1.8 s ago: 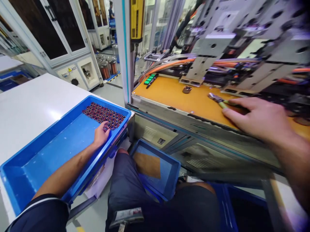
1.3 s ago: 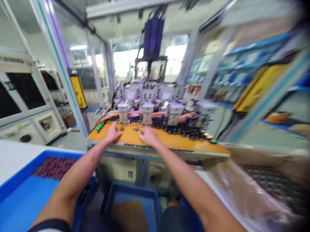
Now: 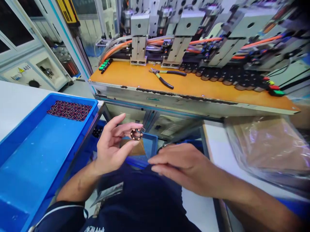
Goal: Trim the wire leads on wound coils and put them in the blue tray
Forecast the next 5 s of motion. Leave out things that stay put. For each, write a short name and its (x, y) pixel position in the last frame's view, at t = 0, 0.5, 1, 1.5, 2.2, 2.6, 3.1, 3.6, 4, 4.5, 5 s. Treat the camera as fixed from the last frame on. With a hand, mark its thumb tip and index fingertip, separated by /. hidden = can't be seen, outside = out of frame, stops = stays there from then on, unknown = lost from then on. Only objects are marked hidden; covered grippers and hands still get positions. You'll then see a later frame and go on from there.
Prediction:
copper-wound coil: (136, 134) (138, 142) (142, 148) (142, 150) (150, 167) (142, 157) (143, 160) (143, 163) (141, 163) (142, 163) (146, 155)
left hand: (137, 143)/(124, 115) (143, 151)/(130, 122) (141, 156)/(139, 131) (144, 159)/(146, 143) (150, 174)/(155, 160) (143, 168)/(145, 149) (144, 175)/(149, 151) (143, 187)/(150, 154) (139, 184)/(146, 156) (141, 182)/(146, 156) (145, 167)/(146, 149)
right hand: (153, 168)/(150, 167) (149, 145)/(151, 152) (155, 148)/(156, 155) (154, 150)/(162, 160) (146, 157)/(147, 154) (148, 152)/(154, 156) (151, 154)/(156, 165) (152, 159)/(159, 172) (159, 161)/(153, 157) (151, 165)/(150, 165) (153, 153)/(151, 156)

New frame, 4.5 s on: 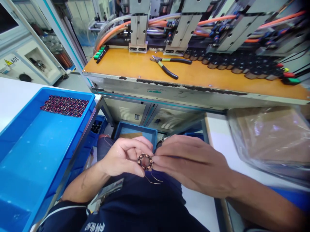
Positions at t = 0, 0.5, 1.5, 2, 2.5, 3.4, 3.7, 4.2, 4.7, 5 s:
copper-wound coil: (145, 162) (149, 152) (151, 142) (151, 153) (146, 160) (149, 140) (151, 145) (146, 141) (154, 137) (153, 140)
left hand: (146, 186)/(150, 156) (149, 167)/(150, 147) (149, 162)/(144, 145) (151, 163)/(152, 151) (138, 154)/(150, 151) (148, 156)/(140, 145) (150, 153)/(140, 145) (147, 155)/(144, 141) (153, 152)/(150, 131) (156, 149)/(158, 135)
right hand: (156, 166)/(155, 166) (158, 152)/(156, 156) (163, 144)/(160, 147) (163, 155)/(161, 157) (159, 156)/(155, 158) (164, 142)/(163, 150) (163, 141)/(164, 149) (147, 149)/(145, 146) (161, 139)/(162, 138) (156, 149)/(158, 144)

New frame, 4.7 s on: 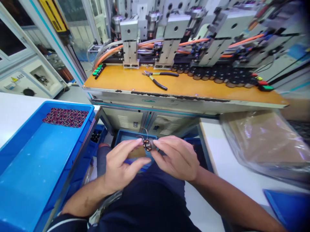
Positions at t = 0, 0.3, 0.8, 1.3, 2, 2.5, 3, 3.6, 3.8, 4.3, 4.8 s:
cutting pliers with yellow-black handles: (155, 77) (155, 77) (155, 77) (155, 77) (154, 78) (158, 154) (149, 161) (148, 159) (149, 159) (154, 161) (151, 164)
copper-wound coil: (147, 145) (147, 148) (143, 146) (142, 151) (123, 141) (125, 137) (129, 138) (129, 138) (130, 138) (130, 141) (129, 145)
left hand: (148, 160)/(143, 140) (150, 157)/(151, 143) (146, 154)/(148, 144) (143, 159)/(147, 149) (126, 149)/(128, 144) (128, 144)/(129, 139) (131, 146)/(133, 139) (131, 146)/(133, 139) (131, 146)/(134, 139) (131, 151)/(117, 141) (128, 154)/(117, 146)
right hand: (154, 146)/(153, 146) (150, 157)/(151, 151) (159, 148)/(158, 153) (151, 148)/(155, 152) (151, 86)/(157, 82) (160, 165)/(152, 152) (153, 180)/(144, 151) (152, 175)/(145, 149) (152, 173)/(143, 150) (161, 181)/(150, 152) (159, 184)/(146, 154)

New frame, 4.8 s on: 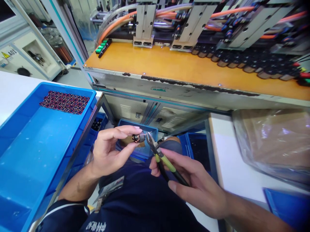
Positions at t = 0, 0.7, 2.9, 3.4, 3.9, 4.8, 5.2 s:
cutting pliers with yellow-black handles: (162, 160) (165, 157) (138, 39) stops
right hand: (168, 180)/(159, 149) (166, 174)/(157, 149) outside outside outside unknown

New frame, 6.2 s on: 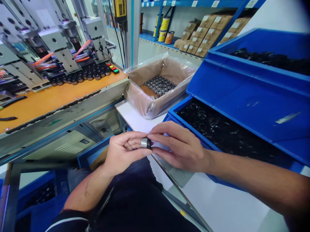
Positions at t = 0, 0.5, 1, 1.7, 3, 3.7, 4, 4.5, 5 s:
silver metal stator core: (144, 142) (144, 144) (144, 143) (144, 143) (136, 149) (122, 141) (120, 138) (145, 146) (147, 145)
black plastic end cap: (149, 143) (149, 145) (148, 143) (149, 144) hidden hidden hidden (141, 146) (144, 145)
left hand: (152, 155)/(147, 135) (152, 156)/(148, 137) (152, 157)/(147, 136) (152, 156)/(148, 136) (141, 155)/(141, 144) (133, 154)/(129, 136) (130, 146)/(124, 130) (153, 159)/(149, 138) (156, 159)/(151, 138)

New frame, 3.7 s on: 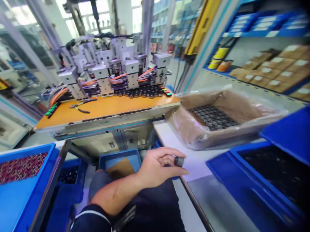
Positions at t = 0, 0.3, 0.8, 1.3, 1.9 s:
silver metal stator core: (179, 161) (177, 157) (212, 178) (215, 178) (222, 188)
left hand: (196, 181)/(187, 159) (192, 171)/(181, 150) (224, 200)/(220, 173) (227, 201)/(223, 173) (227, 201)/(235, 183)

